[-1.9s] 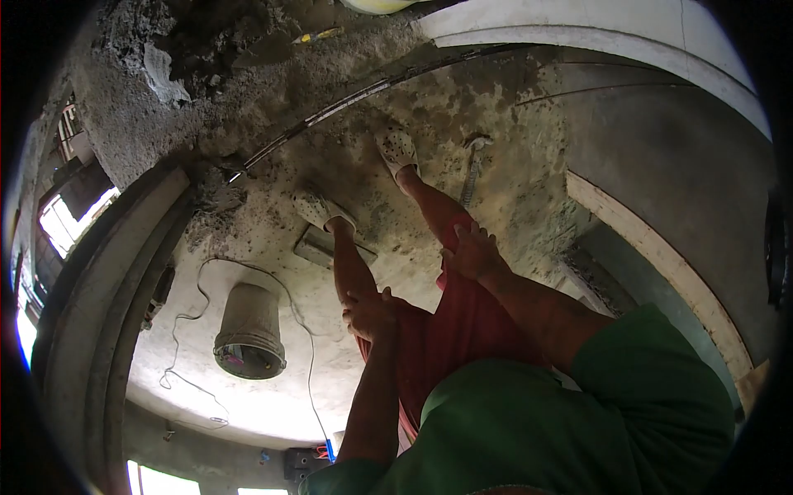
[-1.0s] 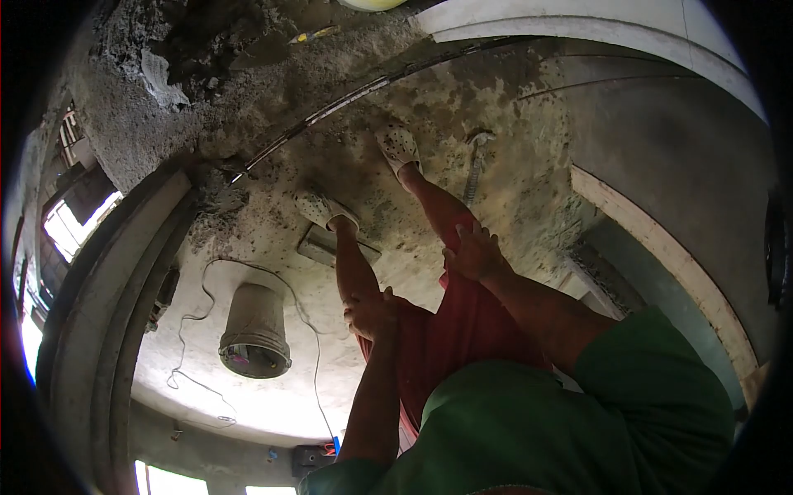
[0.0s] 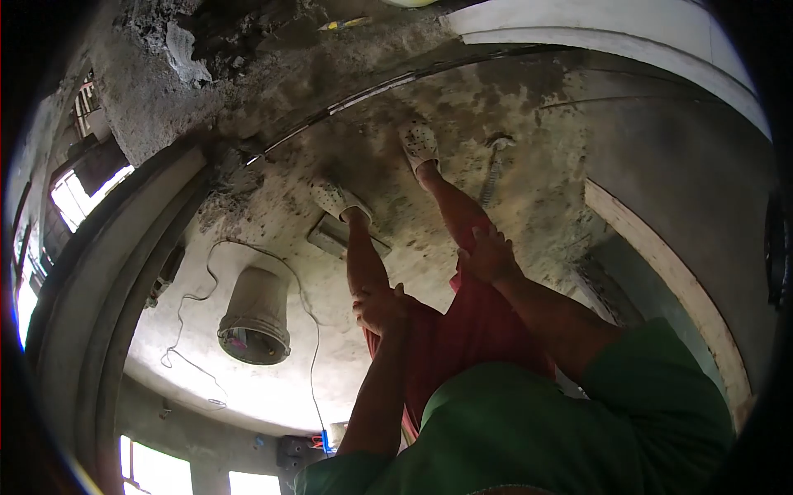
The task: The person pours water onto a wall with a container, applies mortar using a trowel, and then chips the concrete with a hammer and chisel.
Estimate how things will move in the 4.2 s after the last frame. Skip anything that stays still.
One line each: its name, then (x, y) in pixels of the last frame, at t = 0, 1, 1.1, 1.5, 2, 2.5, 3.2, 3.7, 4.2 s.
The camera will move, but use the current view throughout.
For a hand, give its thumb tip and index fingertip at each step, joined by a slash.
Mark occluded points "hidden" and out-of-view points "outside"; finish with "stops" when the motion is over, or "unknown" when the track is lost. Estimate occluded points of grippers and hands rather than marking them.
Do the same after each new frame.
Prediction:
left hand: (399, 288)/(361, 292) (399, 288)/(366, 290) (399, 289)/(365, 290) (399, 288)/(363, 289) (397, 289)/(359, 292) (395, 289)/(357, 290) (394, 289)/(356, 291) (351, 338)/(326, 328) (299, 272)/(279, 244)
right hand: (466, 253)/(481, 231) (466, 252)/(479, 229) (465, 253)/(478, 230) (465, 253)/(479, 230) (463, 251)/(476, 228) (462, 253)/(474, 228) (467, 252)/(480, 229) (576, 229)/(572, 211) (545, 347)/(539, 341)

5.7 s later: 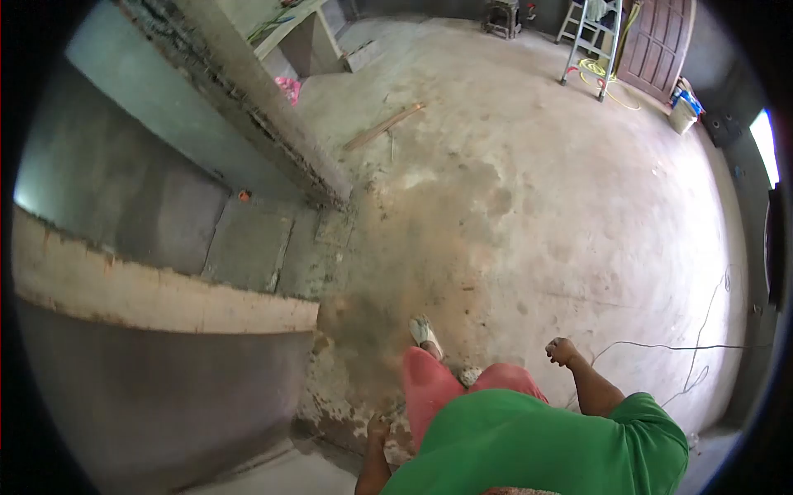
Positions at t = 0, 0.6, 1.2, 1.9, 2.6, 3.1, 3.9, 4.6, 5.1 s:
chisel with long pale handle: hidden hidden (198, 100) (198, 100) (198, 100) (198, 100) (261, 18) (376, 37) (423, 35)
left hand: (390, 418)/(380, 413) (336, 285)/(328, 282) (375, 171)/(370, 175) (355, 106)/(351, 111) (290, 53)/(289, 60) (218, 67)/(215, 77) (276, 17)/(274, 20) (389, 34)/(394, 40) (437, 31)/(440, 29)
right hand: (548, 347)/(547, 351) (523, 276)/(519, 277) (522, 133)/(522, 137) (470, 83)/(473, 85) (387, 25)/(389, 27) (355, 29)/(358, 29) (373, 21)/(376, 24) (382, 16)/(385, 15) (369, 27)/(370, 27)

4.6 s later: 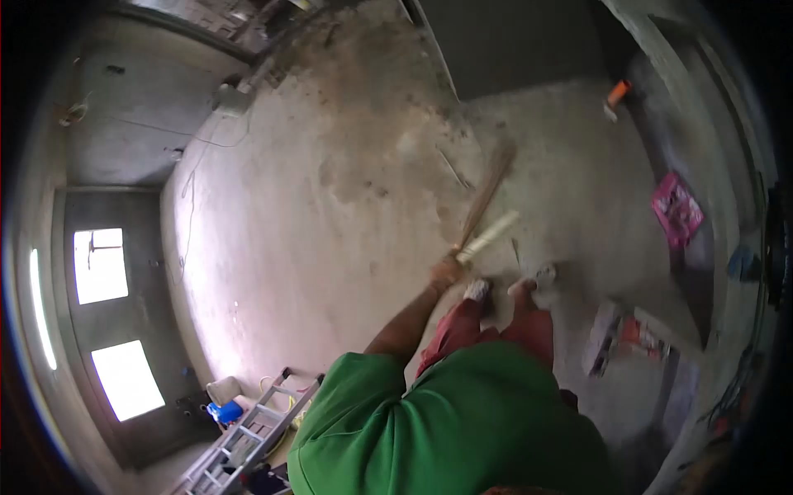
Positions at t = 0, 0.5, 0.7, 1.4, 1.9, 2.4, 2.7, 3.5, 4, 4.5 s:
chisel with long pale handle: (486, 238) (419, 304) (485, 303) (511, 324) (409, 355) (301, 278) (246, 217) (220, 97) (230, 53) (251, 29)
hollow concrete block: (602, 338) (602, 338) (602, 338) (599, 332) (575, 304) (503, 246) (421, 175) (314, 50) (297, 23) (282, 15)
left hand: (468, 264)/(457, 255) (401, 325)/(394, 329) (468, 330)/(459, 335) (498, 346)/(491, 348) (407, 378)/(398, 383) (311, 307)/(308, 309) (256, 243)/(255, 243) (218, 113)/(217, 115) (228, 62)/(228, 64) (249, 35)/(248, 39)
right hand: (564, 390)/(558, 390) (590, 357)/(588, 360) (592, 345)/(594, 349) (603, 335)/(612, 326) (580, 325)/(590, 317) (506, 269)/(518, 261) (413, 182)/(430, 178) (303, 51)/(314, 49) (293, 21)/(299, 18) (280, 14)/(282, 14)

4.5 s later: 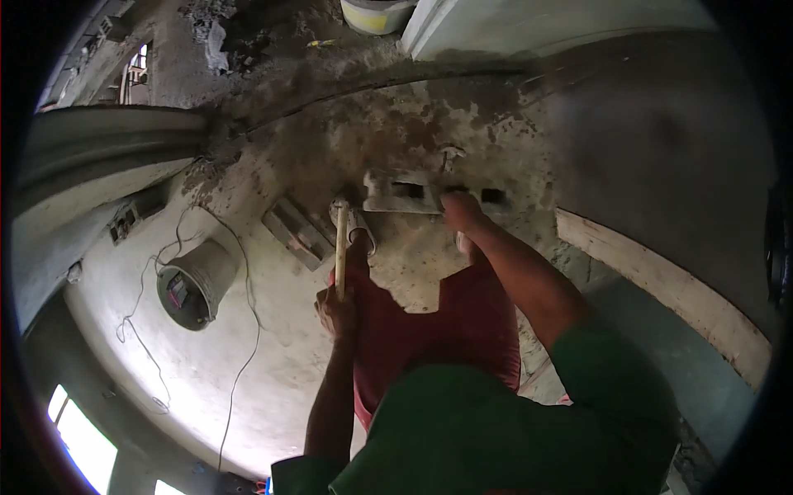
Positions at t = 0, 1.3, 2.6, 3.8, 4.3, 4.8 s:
chisel with long pale handle: (341, 251) (321, 224) (289, 109) (311, 60) (357, 59) (370, 64)
hollow concrete block: (436, 194) (355, 117) stops
left hand: (350, 291)/(337, 289) (332, 265)/(320, 263) (302, 121)/(297, 133) (305, 82)/(302, 86) (343, 73)/(341, 85) (360, 77)/(358, 86)
right hand: (448, 214)/(448, 208) (452, 207)/(459, 201) (363, 39)/(370, 47) (264, 17)/(260, 15) (477, 102)/(478, 107) (445, 97)/(445, 102)

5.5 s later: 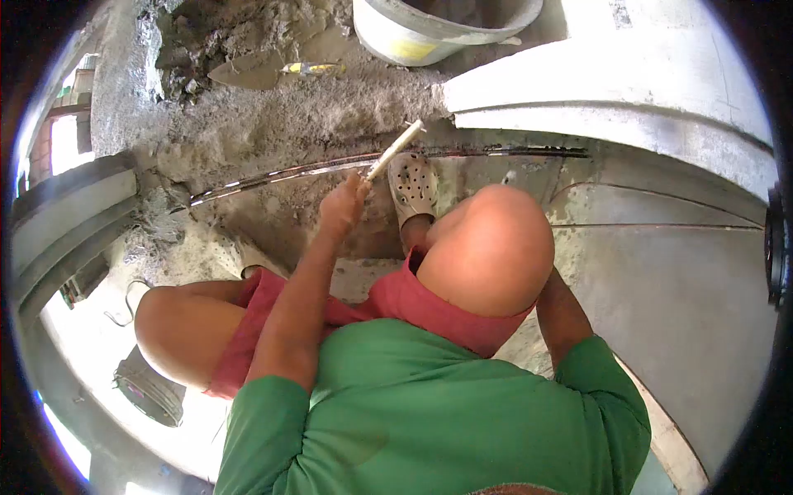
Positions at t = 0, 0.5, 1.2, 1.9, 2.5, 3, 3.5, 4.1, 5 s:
claw hammer: (509, 178) (455, 168) (446, 140) (467, 122) (472, 125) (481, 143) (481, 147) (473, 131) (479, 135)
left hand: (368, 185)/(357, 182) (377, 181)/(367, 185) (378, 181)/(369, 185) (382, 179)/(372, 183) (374, 171)/(367, 178) (383, 178)/(370, 180) (385, 178)/(374, 179) stops
right hand: (491, 197)/(486, 198) (479, 193)/(473, 196) (458, 165)/(465, 173) (463, 146)/(463, 160) (479, 152)/(472, 169) (477, 174)/(471, 187) (469, 167)/(469, 178) (471, 163)/(472, 177) (480, 160)/(478, 176)

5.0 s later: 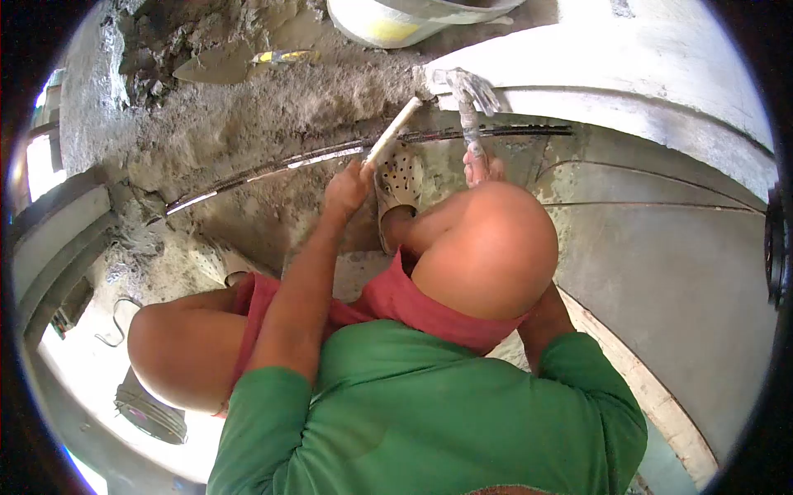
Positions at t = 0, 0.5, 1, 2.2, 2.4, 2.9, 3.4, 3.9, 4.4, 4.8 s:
claw hammer: (468, 119) (484, 129) (480, 128) (453, 123) (455, 117) (436, 105) (470, 100) (470, 96) (462, 99) (438, 113)
chisel with long pale handle: (392, 132) (398, 129) (399, 129) (367, 133) (367, 136) (366, 134) (367, 132) (369, 133) (378, 156) (349, 141)
left hand: (372, 164)/(358, 168) (377, 163)/(364, 166) (381, 164)/(367, 170) (352, 175)/(339, 182) (352, 177)/(339, 185) (358, 174)/(345, 184) (360, 175)/(348, 184) (362, 174)/(350, 184) (354, 193)/(340, 199) (338, 185)/(326, 193)
right hand: (471, 146)/(468, 161) (477, 160)/(472, 169) (464, 155)/(463, 162) (461, 150)/(453, 166) (463, 147)/(458, 162) (444, 133)/(445, 147) (458, 133)/(455, 147) (453, 128)/(450, 145) (465, 127)/(458, 148) (449, 139)/(444, 161)

